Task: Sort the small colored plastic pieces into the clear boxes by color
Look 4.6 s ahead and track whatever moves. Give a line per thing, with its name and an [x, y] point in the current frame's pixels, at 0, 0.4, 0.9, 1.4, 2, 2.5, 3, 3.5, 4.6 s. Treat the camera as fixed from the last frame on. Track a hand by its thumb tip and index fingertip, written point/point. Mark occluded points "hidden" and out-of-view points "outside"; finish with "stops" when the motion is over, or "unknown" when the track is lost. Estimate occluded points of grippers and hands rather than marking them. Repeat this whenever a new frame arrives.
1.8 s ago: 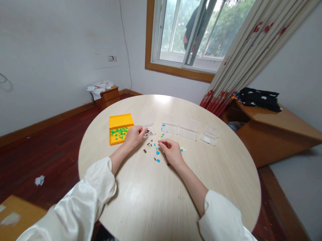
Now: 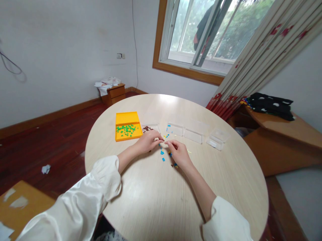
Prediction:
small brown plastic piece: [165, 142] [149, 129] hidden hidden hidden hidden hidden hidden hidden
brown rectangular plastic piece: [149, 154] [148, 155] [165, 142] [157, 133] [154, 131] hidden hidden hidden hidden
left hand: [162, 140]/[162, 142] [151, 128]/[148, 134] [161, 142]/[165, 140] [157, 133]/[156, 136] [156, 133]/[151, 138] [158, 144]/[159, 145] [161, 145]/[160, 147] [151, 127]/[150, 132] [163, 140]/[165, 140]
right hand: [166, 143]/[163, 145] [149, 155]/[146, 151] [164, 143]/[162, 143] [162, 145]/[157, 143] [159, 149]/[156, 148] [163, 147]/[160, 146] [162, 144]/[161, 145] [155, 150]/[149, 145] [167, 140]/[172, 138]

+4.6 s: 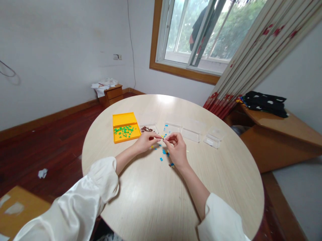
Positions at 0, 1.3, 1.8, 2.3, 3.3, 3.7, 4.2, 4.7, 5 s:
small brown plastic piece: hidden hidden hidden hidden [168, 152] [167, 152] [166, 147] [164, 147] [161, 141]
left hand: [160, 140]/[162, 139] [151, 128]/[148, 135] [157, 139]/[158, 140] [160, 141]/[161, 142] [149, 127]/[148, 135] [152, 128]/[148, 136] [162, 146]/[162, 146] [164, 147]/[163, 148] [160, 141]/[160, 142]
right hand: [164, 140]/[169, 138] [155, 146]/[151, 145] [163, 142]/[161, 143] [161, 140]/[163, 140] [171, 154]/[167, 155] [169, 153]/[165, 155] [167, 146]/[165, 149] [165, 145]/[163, 149] [167, 143]/[164, 145]

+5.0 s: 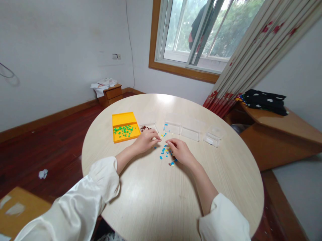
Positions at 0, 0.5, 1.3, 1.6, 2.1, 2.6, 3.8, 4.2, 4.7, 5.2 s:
small brown plastic piece: [160, 140] [146, 127] hidden hidden hidden hidden hidden hidden hidden hidden
left hand: [160, 140]/[160, 142] [146, 126]/[145, 129] [153, 134]/[156, 132] [158, 140]/[163, 136] [166, 147]/[166, 148] [158, 136]/[159, 138] [149, 127]/[147, 131] [152, 131]/[150, 134] [157, 134]/[151, 139] [161, 139]/[157, 142]
right hand: [167, 142]/[164, 144] [173, 146]/[170, 151] [174, 151]/[170, 152] [173, 149]/[170, 152] [167, 146]/[165, 148] [171, 141]/[168, 139] [180, 154]/[176, 157] [179, 155]/[174, 156] [177, 155]/[176, 159] [179, 154]/[175, 157]

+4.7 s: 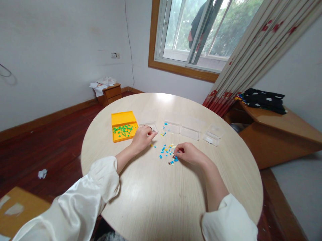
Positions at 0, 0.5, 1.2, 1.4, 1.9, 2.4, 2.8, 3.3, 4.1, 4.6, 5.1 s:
small brown plastic piece: [174, 157] [174, 157] [174, 157] [174, 157] [174, 157] [174, 157] [173, 155] [169, 145] [150, 128] hidden hidden
small brown plastic piece: [169, 163] [169, 163] [169, 163] [169, 163] [169, 163] [169, 163] [169, 163] [169, 163] [170, 162] [167, 155] [169, 140]
left hand: [156, 133]/[151, 138] [161, 139]/[157, 141] [165, 145]/[163, 145] [167, 146]/[165, 146] [158, 136]/[158, 138] [148, 126]/[144, 131] [153, 129]/[150, 134] [166, 145]/[164, 148] [150, 128]/[150, 130] [154, 131]/[154, 132] [164, 142]/[162, 141]
right hand: [177, 154]/[176, 158] [179, 153]/[175, 157] [174, 145]/[172, 148] [170, 143]/[167, 146] [171, 148]/[170, 150] [176, 158]/[174, 160] [177, 156]/[173, 156] [170, 147]/[169, 147] [171, 164]/[171, 163] [169, 155]/[168, 157] [167, 139]/[168, 143]

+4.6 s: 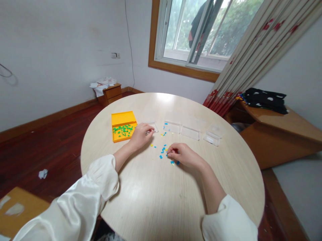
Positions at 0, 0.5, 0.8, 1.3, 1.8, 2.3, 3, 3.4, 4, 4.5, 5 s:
small brown plastic piece: [168, 155] [169, 140] [167, 141] [166, 140] [146, 125] hidden hidden hidden hidden hidden hidden
small brown plastic piece: hidden hidden hidden hidden [182, 154] [182, 153] [178, 141] [166, 143] [149, 127] hidden hidden
left hand: [154, 131]/[154, 132] [164, 142]/[163, 141] [165, 143]/[163, 142] [165, 142]/[164, 143] [146, 126]/[146, 128] [149, 128]/[149, 130] [156, 135]/[158, 135] [166, 145]/[167, 144] [149, 126]/[147, 127] [147, 133]/[148, 133] [139, 129]/[142, 130]
right hand: [169, 155]/[168, 157] [168, 139]/[168, 143] [166, 139]/[166, 144] [167, 139]/[164, 143] [184, 154]/[182, 157] [184, 154]/[183, 158] [180, 143]/[177, 143] [169, 145]/[167, 146] [172, 143]/[168, 141] [179, 141]/[174, 140] [179, 142]/[172, 140]

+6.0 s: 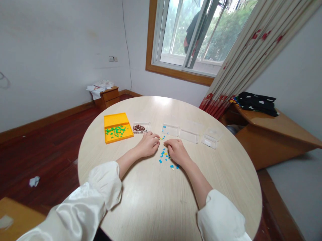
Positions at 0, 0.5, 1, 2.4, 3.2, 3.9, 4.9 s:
small white plastic piece: hidden [164, 142] [167, 144] [217, 137] [215, 138] [217, 137] hidden
right hand: [169, 145]/[163, 144] [166, 145]/[163, 144] [168, 145]/[166, 147] [218, 136]/[217, 136] [216, 137]/[215, 136] [216, 138]/[216, 133] [186, 151]/[182, 153]

